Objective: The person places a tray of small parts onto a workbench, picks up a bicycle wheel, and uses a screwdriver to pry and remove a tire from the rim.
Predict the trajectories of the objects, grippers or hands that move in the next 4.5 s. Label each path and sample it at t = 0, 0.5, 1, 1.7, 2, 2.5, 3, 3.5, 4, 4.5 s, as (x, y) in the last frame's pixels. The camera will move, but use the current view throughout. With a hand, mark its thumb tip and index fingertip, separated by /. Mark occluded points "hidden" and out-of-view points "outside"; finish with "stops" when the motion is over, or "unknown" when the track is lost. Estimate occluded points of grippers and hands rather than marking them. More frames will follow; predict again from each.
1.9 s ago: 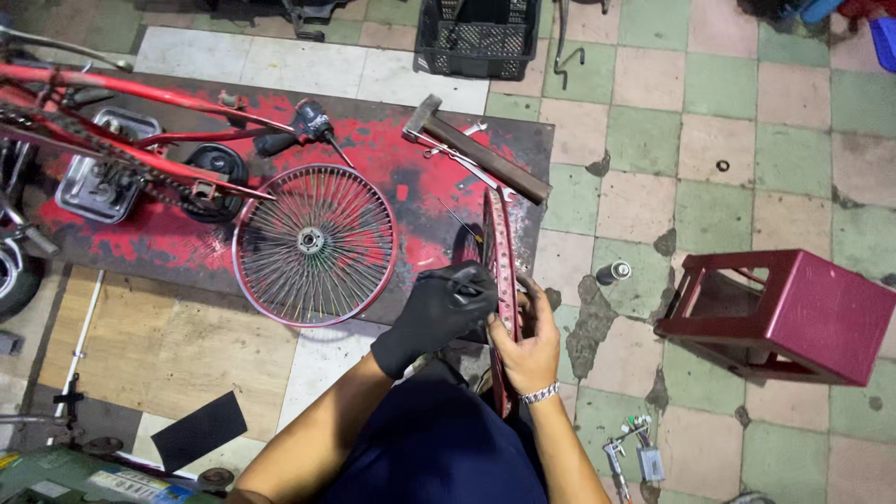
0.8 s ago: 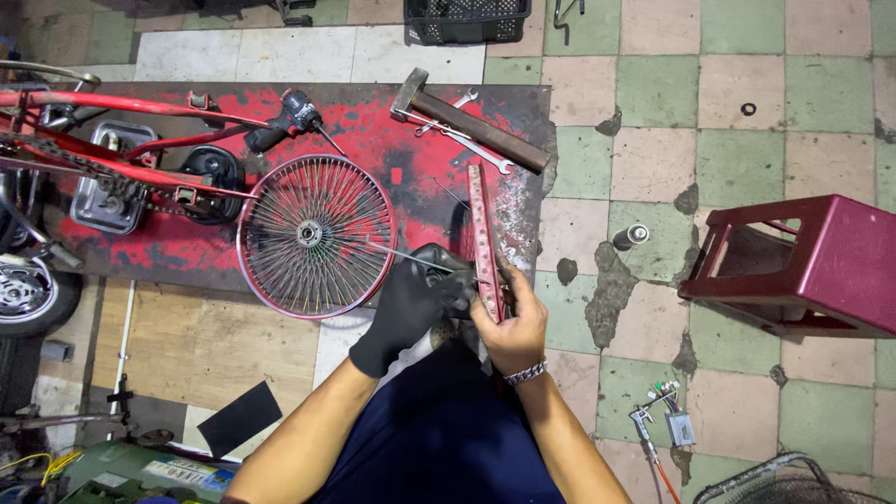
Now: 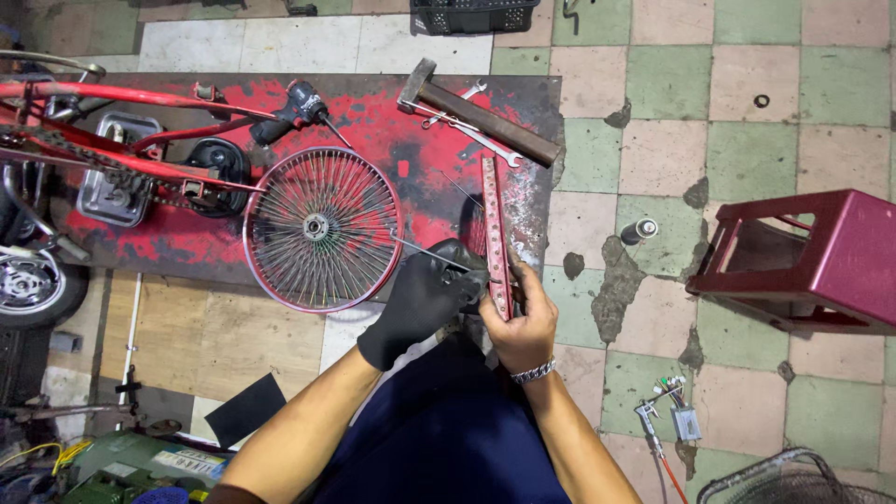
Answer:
thin metal spoke with bent end: (431, 253) (449, 276) (434, 270) (444, 274) (427, 273) (431, 275) (435, 242) (429, 251) stops
left hand: (482, 280)/(478, 277) (490, 289)/(489, 286) (480, 284)/(476, 274) (481, 287)/(481, 280) (470, 280)/(467, 271) (473, 277)/(469, 267) stops

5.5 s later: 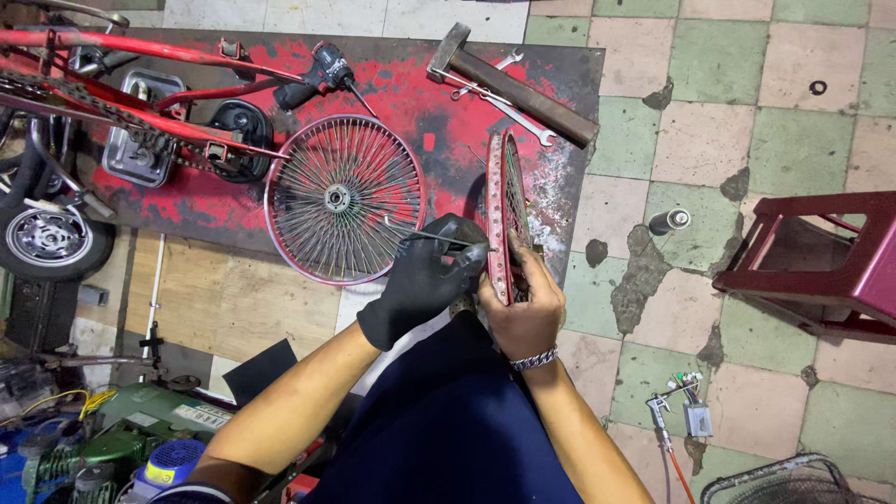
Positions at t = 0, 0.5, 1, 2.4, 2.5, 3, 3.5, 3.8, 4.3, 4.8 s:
thin metal spoke with bent end: (427, 235) (411, 216) (437, 219) (446, 210) (446, 209) (453, 177) (441, 191) (442, 191) (443, 190) (450, 190)
left hand: (480, 251)/(478, 243) (465, 237)/(464, 231) (485, 246)/(479, 236) (497, 231)/(492, 226) (497, 232)/(494, 224) (500, 227)/(493, 225) (498, 227)/(497, 224) (497, 227)/(495, 222) (498, 225)/(494, 219) (501, 230)/(503, 226)
right hand: (487, 273)/(513, 234) (487, 276)/(509, 248) (482, 277)/(503, 249) (492, 278)/(511, 250) (492, 277)/(511, 249) (495, 274)/(516, 246) (497, 273)/(520, 242) (498, 276)/(518, 242) (498, 277)/(520, 244) (500, 278)/(524, 247)

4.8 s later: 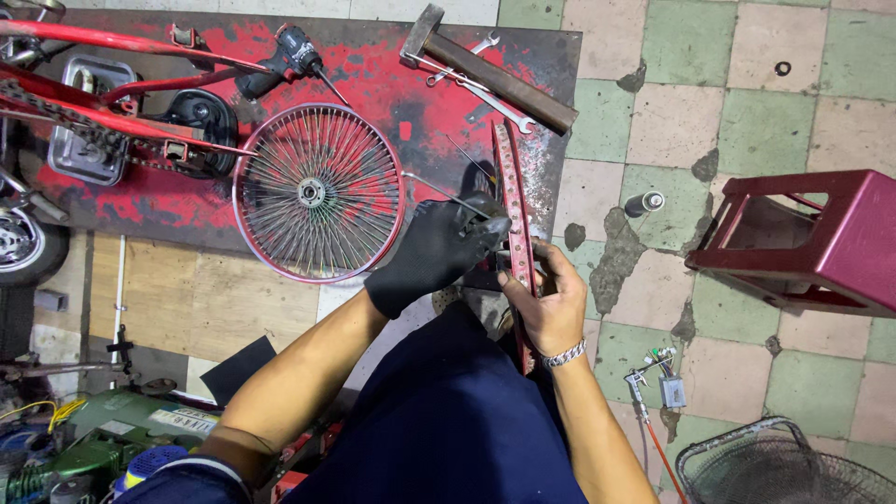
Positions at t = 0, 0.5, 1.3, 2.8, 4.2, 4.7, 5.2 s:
red-rimmed spoked bicycle wheel: (515, 238) (510, 242) (441, 219) outside (490, 425) (535, 479) (547, 472)
thin metal spoke with bent end: (448, 195) (413, 182) (404, 166) stops
left hand: (502, 230)/(502, 226) (450, 205)/(453, 209) (411, 244)/(419, 231) outside (488, 413)/(496, 401) (548, 471)/(546, 453) (566, 467)/(568, 449)
right hand: (502, 278)/(523, 245) (495, 278)/(516, 246) (439, 246)/(444, 234) outside outside outside outside

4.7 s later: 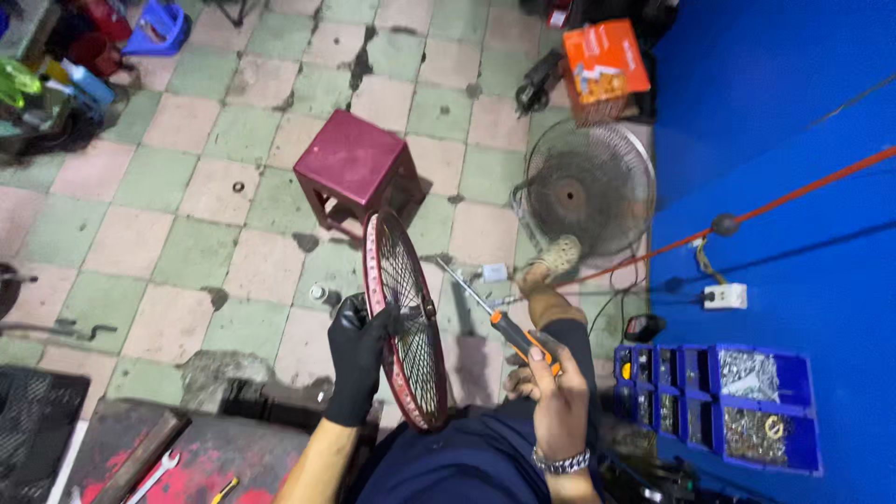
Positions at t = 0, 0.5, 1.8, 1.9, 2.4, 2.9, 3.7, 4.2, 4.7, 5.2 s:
red-rimmed spoked bicycle wheel: (405, 319) (410, 310) outside outside outside outside outside outside outside outside
orange and black screwdriver: (504, 325) (519, 317) (212, 408) (196, 415) (147, 463) outside outside outside outside outside
left hand: (392, 307)/(382, 310) (398, 294)/(389, 294) outside outside outside outside outside outside outside outside
right hand: (538, 353)/(531, 336) (552, 343)/(542, 335) (231, 379)/(231, 370) (208, 386)/(218, 378) (148, 428)/(167, 422) (25, 485)/(48, 466) outside outside outside outside

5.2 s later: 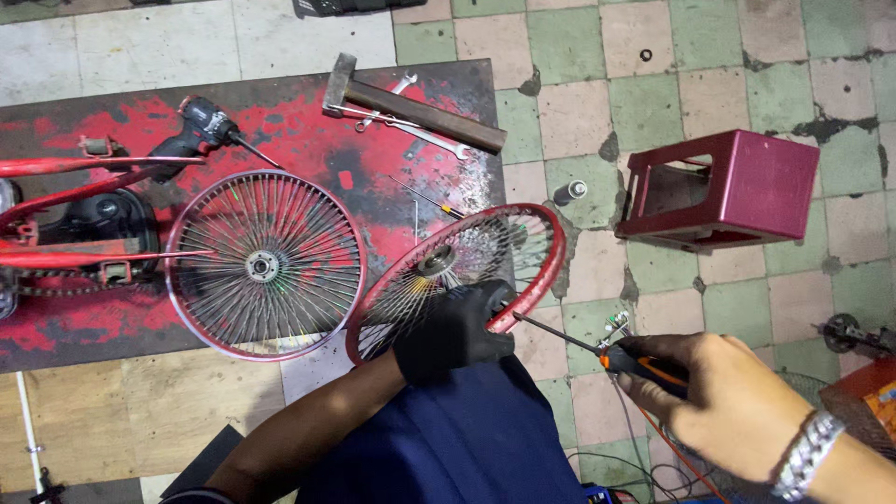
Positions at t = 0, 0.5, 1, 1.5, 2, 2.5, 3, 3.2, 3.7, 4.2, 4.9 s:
orange and black screwdriver: (613, 357) (606, 360) (604, 364) (591, 366) (600, 369) (584, 357) (578, 348) (585, 343) (586, 329) (582, 328) (576, 316)
right hand: (628, 382)/(626, 363) (628, 397)/(617, 362) (627, 403)/(619, 381) (656, 424)/(599, 343) (628, 384)/(645, 409) (585, 393)/(601, 313) (598, 382)/(631, 366) (608, 385)/(588, 345) (608, 368)/(605, 316) (596, 372)/(593, 308) (599, 334)/(630, 311)

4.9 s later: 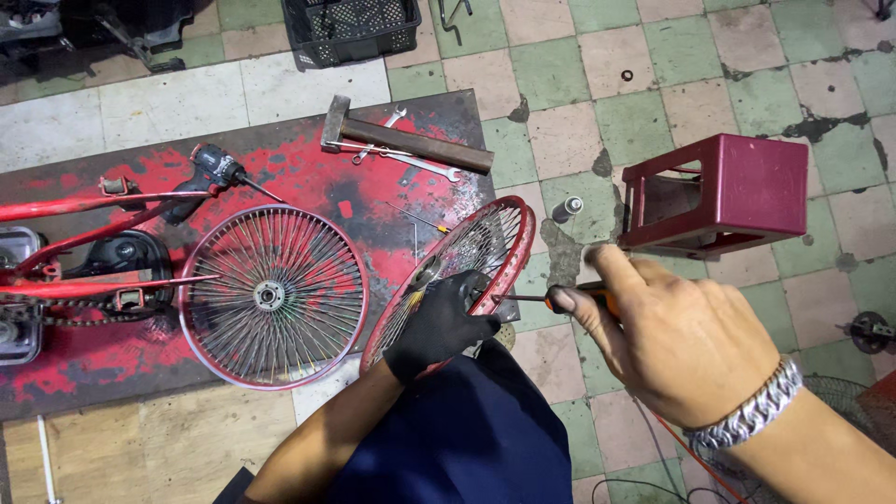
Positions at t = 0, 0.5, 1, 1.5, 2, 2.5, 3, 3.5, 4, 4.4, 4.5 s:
red-rimmed spoked bicycle wheel: (449, 288) (447, 288) (447, 291) (447, 291) (448, 290) (448, 290) (451, 287) (461, 286) (499, 309) (562, 318) (571, 320)
orange and black screwdriver: (563, 298) (555, 296) (556, 294) (555, 291) (552, 284) (555, 283) (560, 279) (554, 273) (658, 300) (590, 349) (592, 348)
left hand: (496, 324)/(493, 293) (493, 323)/(491, 292) (493, 325)/(489, 292) (494, 323)/(490, 290) (494, 321)/(490, 294) (494, 320)/(490, 290) (491, 318)/(487, 286) (490, 316)/(483, 283) (521, 313)/(509, 285) (579, 322)/(560, 288) (586, 323)/(580, 300)
right hand: (586, 314)/(615, 290) (564, 329)/(581, 280) (571, 312)/(574, 254) (573, 299)/(607, 267) (561, 311)/(579, 239) (564, 301)/(568, 226) (570, 281)/(617, 252) (575, 299)/(566, 239) (653, 314)/(647, 288) (564, 359)/(559, 326) (569, 359)/(560, 330)

